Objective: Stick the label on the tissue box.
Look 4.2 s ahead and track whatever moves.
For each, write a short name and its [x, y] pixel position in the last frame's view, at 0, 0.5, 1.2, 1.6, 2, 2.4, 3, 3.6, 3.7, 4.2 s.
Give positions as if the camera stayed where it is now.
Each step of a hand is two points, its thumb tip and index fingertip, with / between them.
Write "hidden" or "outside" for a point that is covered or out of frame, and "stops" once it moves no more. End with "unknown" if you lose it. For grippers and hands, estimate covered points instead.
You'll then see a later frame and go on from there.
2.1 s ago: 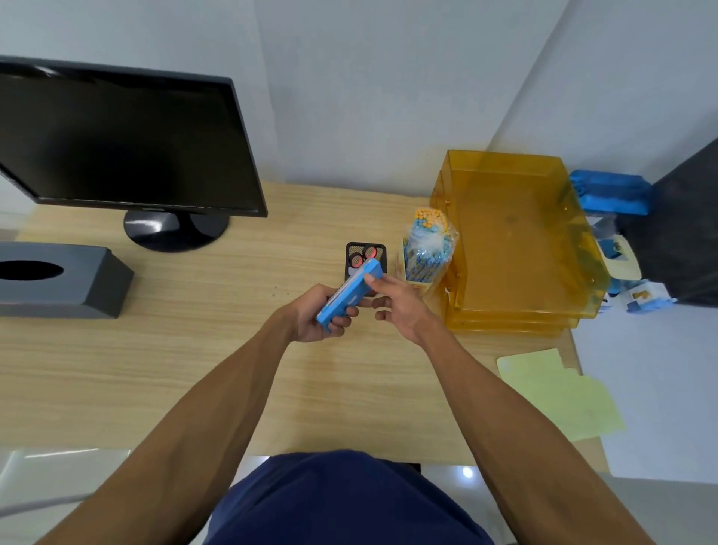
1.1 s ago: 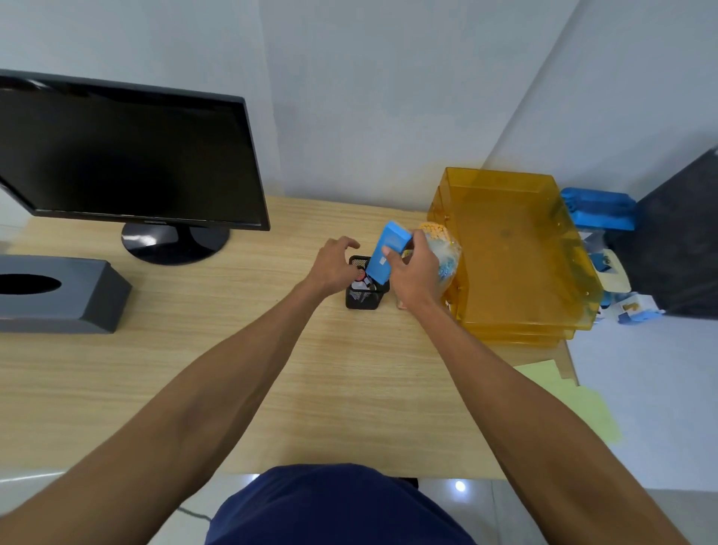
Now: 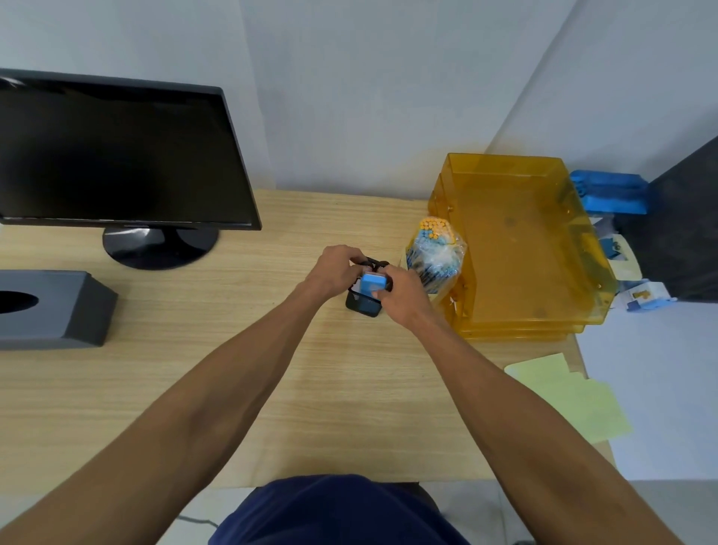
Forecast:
small blue box: [372, 284] [378, 281] [382, 277] [373, 282] [371, 277] [366, 285] [366, 279] [374, 263] stops
black mesh pen holder: [366, 293] [366, 292] [364, 291] [363, 292] [360, 292] [362, 294] [361, 293] [369, 284] [373, 281] [378, 277]
left hand: [361, 264]/[363, 261] [356, 273]/[359, 267] [362, 271]/[356, 271] [356, 271]/[351, 272] [351, 270]/[349, 268] [349, 270]/[349, 266] [353, 276]/[343, 260] [357, 279]/[349, 270] [360, 273]/[353, 264] [367, 270]/[357, 268]
right hand: [373, 292]/[376, 276] [382, 285]/[384, 265] [371, 288]/[378, 265] [373, 287]/[372, 256] [373, 284]/[368, 240] [387, 295]/[369, 260] [382, 291]/[382, 246] [376, 290]/[376, 290] [372, 295]/[373, 292] [375, 302]/[375, 293]

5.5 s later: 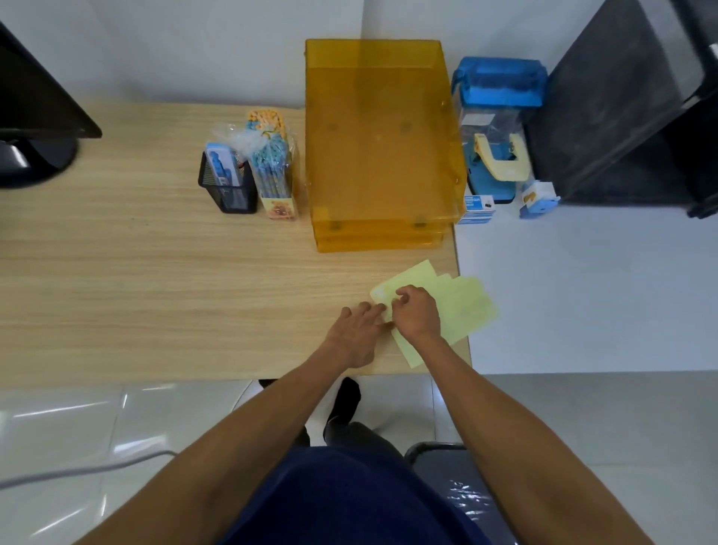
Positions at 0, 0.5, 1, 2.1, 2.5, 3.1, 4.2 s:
small white label: [379, 293] [379, 293] [380, 301] [385, 289] [339, 277] [144, 312] outside
left hand: [366, 339]/[391, 317] [359, 330]/[384, 310] [359, 329]/[382, 313] [366, 306]/[376, 297] [339, 266]/[339, 276] [153, 303]/[160, 310] outside
right hand: [399, 301]/[398, 292] [388, 299]/[391, 295] [386, 298]/[386, 298] [394, 293]/[384, 284] [342, 272]/[336, 270] [163, 302]/[159, 299] outside

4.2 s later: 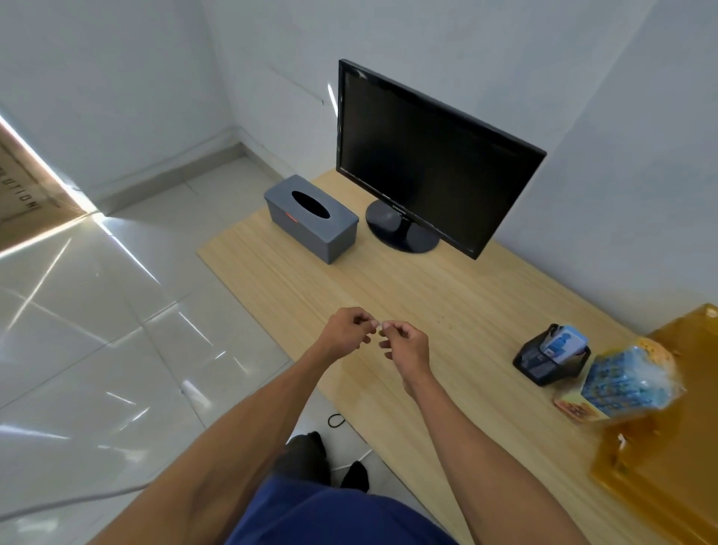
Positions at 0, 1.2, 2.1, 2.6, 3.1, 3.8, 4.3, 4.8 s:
small white label: [379, 327] [315, 212] [321, 219] [305, 224] [303, 222] [306, 224] [297, 222] [298, 224]
gray tissue box: [312, 216] [312, 216] [325, 228] stops
left hand: [375, 320]/[375, 327] [307, 202]/[311, 200] [290, 222]/[297, 205] [300, 226]/[309, 211] [305, 221]/[309, 214] [307, 222]/[309, 216] [295, 214]/[305, 214] [299, 222]/[306, 214]
right hand: [386, 325]/[381, 326] [319, 215]/[313, 215] [325, 216]/[323, 221] [308, 224]/[306, 227] [305, 221]/[302, 225] [309, 222]/[306, 226] [303, 221]/[300, 225] [302, 223]/[300, 227]

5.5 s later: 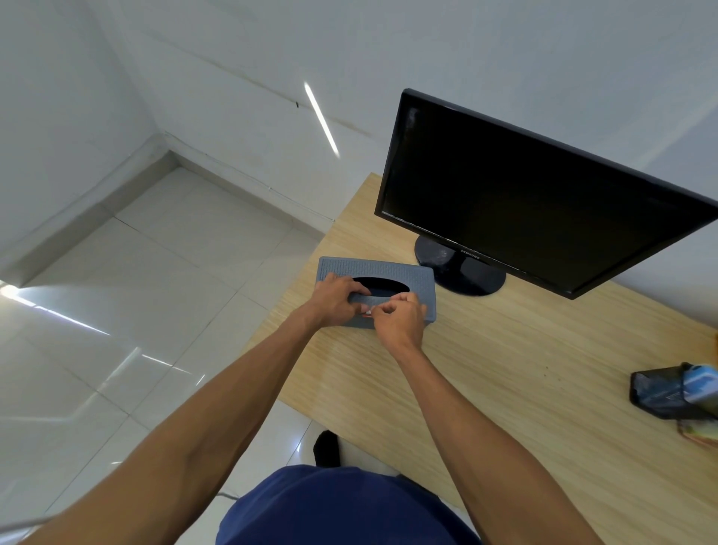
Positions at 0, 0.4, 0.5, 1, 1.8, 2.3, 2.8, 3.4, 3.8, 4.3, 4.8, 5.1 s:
left hand: [369, 305]/[368, 291] [372, 307]/[368, 292] [370, 306]/[368, 292] [374, 308]/[366, 293] [366, 302]/[366, 294] [368, 305]/[367, 296] [371, 306]/[367, 296] [376, 307]/[366, 301] [378, 309]/[364, 299] [382, 305]/[362, 305] [369, 278]/[363, 286] [334, 277]/[322, 262]
right hand: [376, 306]/[374, 314] [378, 304]/[377, 310] [382, 300]/[380, 304] [378, 308]/[382, 301] [376, 305]/[380, 303] [377, 306]/[381, 304] [378, 307]/[381, 304] [398, 313]/[383, 306] [396, 314]/[384, 306] [394, 313]/[382, 306] [394, 308]/[382, 304] [412, 296]/[414, 295]

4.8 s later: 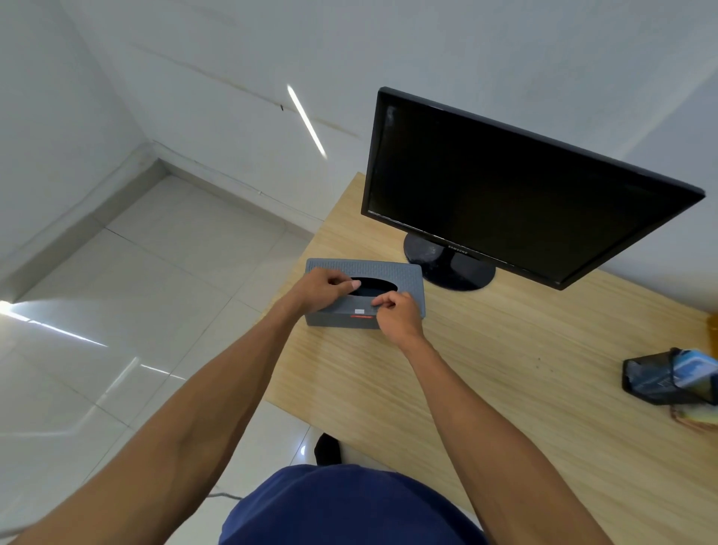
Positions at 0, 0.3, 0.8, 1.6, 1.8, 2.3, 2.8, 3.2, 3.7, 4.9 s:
gray tissue box: [365, 293] [364, 292] [372, 302] [525, 378] [590, 374] outside outside outside outside [676, 314]
left hand: [358, 278]/[352, 287] [323, 279]/[311, 265] [342, 291]/[326, 294] [492, 358]/[468, 349] [543, 355]/[519, 341] [671, 312]/[654, 319] outside outside [700, 244]/[699, 258] [630, 285]/[617, 293]
right hand: [384, 307]/[372, 304] [402, 295]/[404, 294] [414, 315]/[428, 319] [576, 402]/[574, 401] [655, 406]/[644, 402] outside outside outside outside outside

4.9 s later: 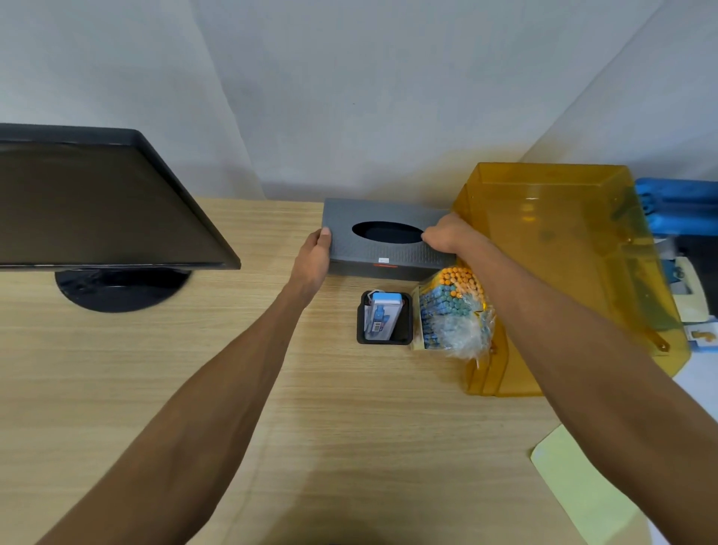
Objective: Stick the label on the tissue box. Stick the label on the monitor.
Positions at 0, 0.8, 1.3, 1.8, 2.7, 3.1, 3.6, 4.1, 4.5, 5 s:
black computer monitor: [90, 200] [90, 200] [90, 200] [90, 200] [134, 172] [160, 173] [155, 166] stops
left hand: [324, 227]/[330, 234] [321, 232]/[319, 240] [281, 256]/[288, 265] [74, 292]/[102, 295] outside/[2, 254] outside/[33, 265] [220, 315]/[240, 323] [471, 468]/[465, 471] [533, 469]/[535, 445] [536, 450]/[542, 437]
right hand: [427, 232]/[444, 224] [422, 231]/[429, 208] [348, 240]/[349, 233] [207, 253]/[231, 212] [200, 225]/[218, 197] [217, 220]/[234, 196] [268, 329]/[270, 323] [490, 472]/[483, 470] [582, 485]/[579, 469] [566, 474]/[572, 462]

